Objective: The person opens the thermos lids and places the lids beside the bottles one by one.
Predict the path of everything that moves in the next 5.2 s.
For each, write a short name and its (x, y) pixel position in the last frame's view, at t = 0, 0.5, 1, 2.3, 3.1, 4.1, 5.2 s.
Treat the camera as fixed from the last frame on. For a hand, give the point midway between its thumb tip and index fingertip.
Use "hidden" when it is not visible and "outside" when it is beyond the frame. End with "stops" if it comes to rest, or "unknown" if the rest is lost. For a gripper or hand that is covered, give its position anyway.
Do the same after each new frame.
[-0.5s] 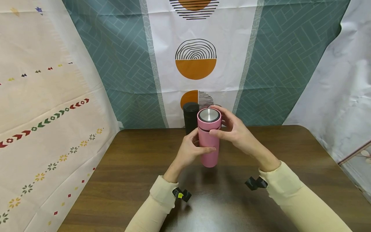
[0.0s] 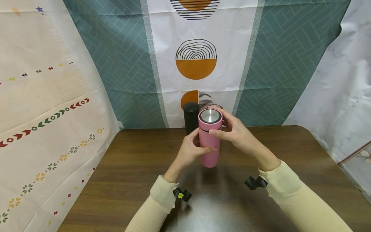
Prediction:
pink thermos bottle: (210, 146) (210, 146) (210, 146) (208, 143) (201, 137) (195, 134) (171, 135)
pink thermos lid: (210, 119) (211, 119) (212, 120) (223, 111) (227, 118) (223, 125) (202, 138)
left hand: (211, 138) (211, 138) (212, 138) (210, 136) (202, 132) (196, 128) (171, 130)
right hand: (207, 119) (208, 119) (208, 119) (220, 110) (229, 117) (227, 126) (200, 138)

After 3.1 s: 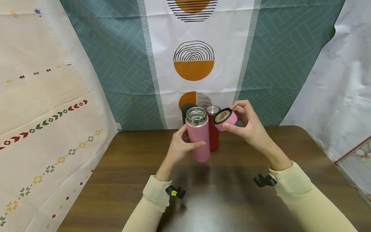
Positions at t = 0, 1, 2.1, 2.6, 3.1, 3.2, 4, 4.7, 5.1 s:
pink thermos bottle: (199, 138) (195, 135) (173, 136) (162, 131) (157, 130) (157, 130) (150, 131) (148, 134) (148, 134)
pink thermos lid: (224, 119) (221, 126) (201, 139) (188, 139) (177, 142) (177, 142) (168, 146) stops
left hand: (200, 133) (194, 129) (170, 131) (158, 126) (154, 125) (153, 125) (146, 126) (144, 129) (144, 130)
right hand: (227, 117) (225, 126) (198, 138) (184, 139) (174, 141) (174, 141) (166, 145) stops

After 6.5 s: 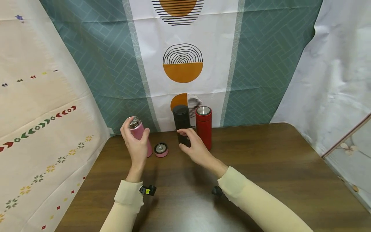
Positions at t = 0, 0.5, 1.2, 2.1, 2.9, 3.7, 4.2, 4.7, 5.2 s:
left hand: (139, 124) (154, 123) (170, 124) (187, 129) (189, 131) (193, 132) (194, 131) (195, 127) (194, 125)
right hand: (177, 139) (190, 138) (207, 139) (214, 141) (215, 135) (213, 125) (207, 123) (206, 122) (202, 123)

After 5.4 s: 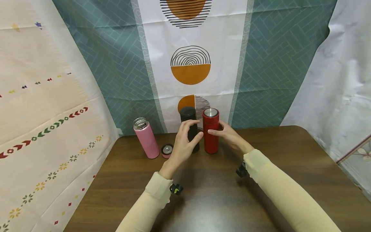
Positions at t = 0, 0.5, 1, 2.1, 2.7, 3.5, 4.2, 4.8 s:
red thermos bottle: (211, 135) (211, 136) (212, 140) (210, 152) (209, 154) (210, 157) (211, 152) (211, 157)
red thermos lid with steel top: (211, 115) (211, 115) (212, 116) (209, 128) (207, 130) stops
left hand: (199, 127) (200, 126) (198, 123) (203, 125) (207, 128) (211, 131) (210, 128) (207, 128)
right hand: (208, 126) (208, 126) (209, 129) (206, 140) (206, 143) (206, 147) (206, 142) (206, 146)

